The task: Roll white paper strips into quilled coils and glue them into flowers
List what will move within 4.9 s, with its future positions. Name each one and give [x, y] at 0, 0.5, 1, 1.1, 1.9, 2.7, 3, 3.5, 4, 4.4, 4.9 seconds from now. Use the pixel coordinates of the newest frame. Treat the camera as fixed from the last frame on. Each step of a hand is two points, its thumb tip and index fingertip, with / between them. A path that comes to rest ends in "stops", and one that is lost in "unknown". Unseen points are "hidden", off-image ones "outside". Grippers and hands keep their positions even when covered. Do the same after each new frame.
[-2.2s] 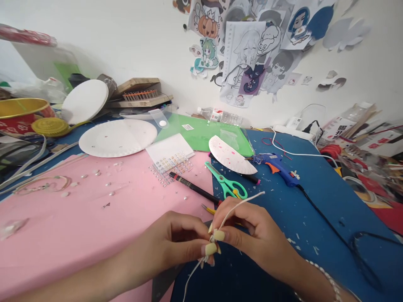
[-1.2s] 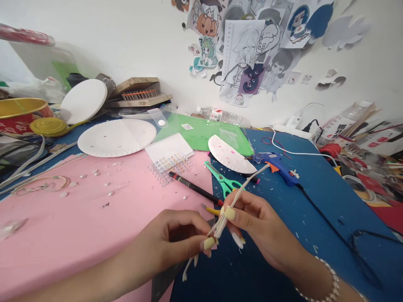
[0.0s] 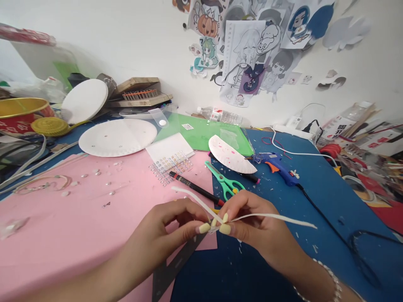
white paper strip bundle: [218, 222] [220, 239] [216, 225] [216, 223] [216, 229] [213, 237] [216, 233] [207, 226] stops
left hand: [209, 225]/[213, 230] [219, 255]/[218, 259] [219, 237]/[212, 244] [219, 241]/[210, 245] [221, 243]/[218, 251] [218, 261]/[225, 265] [222, 255]/[230, 260] [217, 238]/[217, 250] [215, 237]/[213, 248] [214, 236]/[210, 248] [211, 236]/[212, 242]
right hand: [222, 230]/[228, 223] [218, 240]/[219, 226] [214, 227]/[213, 219] [216, 222]/[213, 221] [218, 225]/[217, 223] [213, 227]/[220, 241] [215, 221]/[215, 240] [215, 225]/[215, 227] [222, 224]/[209, 220] [220, 230]/[214, 222] [223, 226]/[211, 221]

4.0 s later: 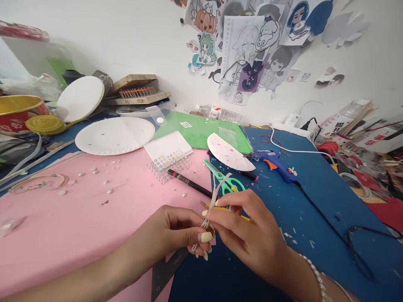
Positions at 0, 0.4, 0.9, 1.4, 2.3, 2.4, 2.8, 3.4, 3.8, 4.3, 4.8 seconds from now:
white paper strip bundle: [206, 222] [206, 221] [205, 220] [206, 220] [202, 215] [202, 216] [208, 227] [210, 235] [211, 243] [211, 249] [209, 249]
left hand: [213, 234]/[211, 245] [212, 232]/[208, 245] [209, 233]/[211, 239] [212, 231]/[209, 244] [209, 226]/[211, 230] [209, 227]/[212, 231] [214, 239]/[216, 247] [217, 250]/[218, 260] [218, 261]/[220, 266] [219, 266]/[220, 271] [218, 269]/[218, 272]
right hand: [220, 221]/[207, 217] [218, 227]/[212, 219] [221, 223]/[209, 218] [218, 227]/[212, 220] [221, 226]/[205, 221] [223, 221]/[207, 226] [213, 235]/[211, 225] [210, 248]/[209, 237] [208, 257]/[209, 242] [208, 260]/[209, 250] [205, 252]/[208, 248]

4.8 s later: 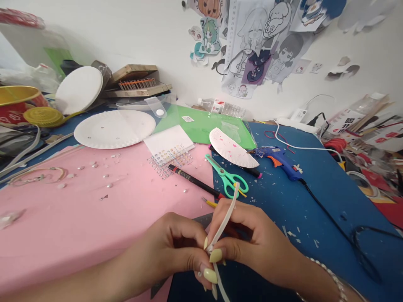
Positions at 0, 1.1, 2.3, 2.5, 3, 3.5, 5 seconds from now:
white paper strip bundle: [210, 248] [215, 234] [215, 238] [215, 232] [217, 216] [215, 207] [215, 180]
left hand: [219, 269]/[220, 272] [221, 252]/[227, 265] [220, 266]/[226, 282] [219, 249]/[221, 272] [216, 231]/[215, 250] [218, 218]/[215, 218] [223, 190]/[215, 209]
right hand: [206, 252]/[208, 247] [208, 249]/[203, 238] [209, 240]/[209, 248] [210, 232]/[208, 235] [212, 225]/[219, 225] [213, 206]/[218, 212] [213, 176]/[214, 177]

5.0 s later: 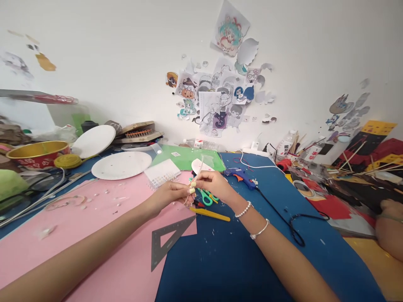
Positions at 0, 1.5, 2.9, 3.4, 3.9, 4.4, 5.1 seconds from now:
white paper strip bundle: [192, 187] [191, 199] [185, 197] [184, 198] [184, 200] [186, 201] [187, 204]
left hand: [196, 192]/[193, 203] [195, 204]/[195, 214] [186, 193]/[189, 199] [187, 191]/[188, 199] [187, 193]/[188, 203] [191, 197]/[190, 206] [193, 203]/[188, 214]
right hand: [191, 185]/[193, 187] [191, 193]/[187, 201] [189, 200]/[186, 200] [192, 200]/[190, 201] [191, 203]/[189, 205] [189, 203]/[191, 206] [184, 208]/[193, 207]

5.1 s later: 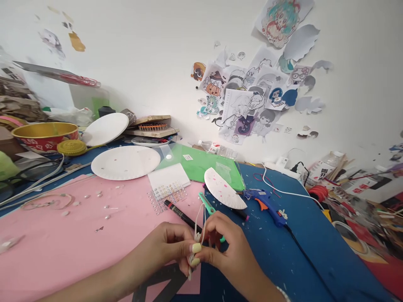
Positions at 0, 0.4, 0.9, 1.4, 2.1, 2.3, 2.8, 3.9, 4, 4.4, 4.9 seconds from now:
white paper strip bundle: [196, 243] [199, 244] [200, 246] [202, 235] [202, 231] [202, 232] [201, 237] [203, 240] [202, 234] [202, 240] [204, 239]
left hand: [204, 244]/[195, 261] [206, 245]/[196, 265] [206, 245]/[202, 269] [202, 245]/[210, 244] [196, 239]/[208, 238] [201, 240]/[204, 248] [207, 247]/[201, 258] [209, 251]/[201, 262] [207, 246]/[201, 258] [207, 252]/[204, 256] [202, 257]/[202, 257]
right hand: [191, 251]/[203, 246] [189, 255]/[202, 246] [199, 252]/[194, 241] [206, 228]/[203, 230] [203, 231]/[198, 230] [204, 230]/[199, 231] [201, 235]/[200, 239] [226, 212]/[222, 217] [221, 215]/[215, 209] [203, 230]/[201, 239] [209, 222]/[205, 235]

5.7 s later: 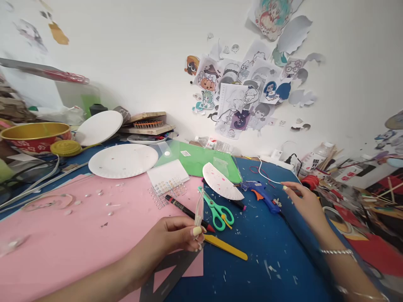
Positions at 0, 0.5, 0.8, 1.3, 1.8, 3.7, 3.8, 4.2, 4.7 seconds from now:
white paper strip bundle: [198, 220] [199, 230] [195, 229] [192, 225] [191, 224] hidden [194, 228] [191, 216] [193, 219]
white quilled flower: [277, 202] [276, 202] [276, 203] [276, 202] [283, 204] [108, 224] stops
yellow tweezers: [224, 246] [224, 246] [224, 246] [224, 246] [224, 246] [224, 246] [224, 246] [224, 246] [215, 239]
left hand: [206, 227]/[206, 236] [209, 236]/[204, 236] [208, 237]/[203, 238] [204, 227]/[203, 236] [202, 226]/[207, 226] unknown
right hand: [284, 187]/[280, 185] [276, 200]/[274, 196] [275, 201]/[276, 201] [276, 201]/[276, 201] [282, 202]/[282, 199] [145, 226]/[138, 218] [192, 211]/[184, 205] [231, 200]/[230, 210] [213, 243]/[220, 239]

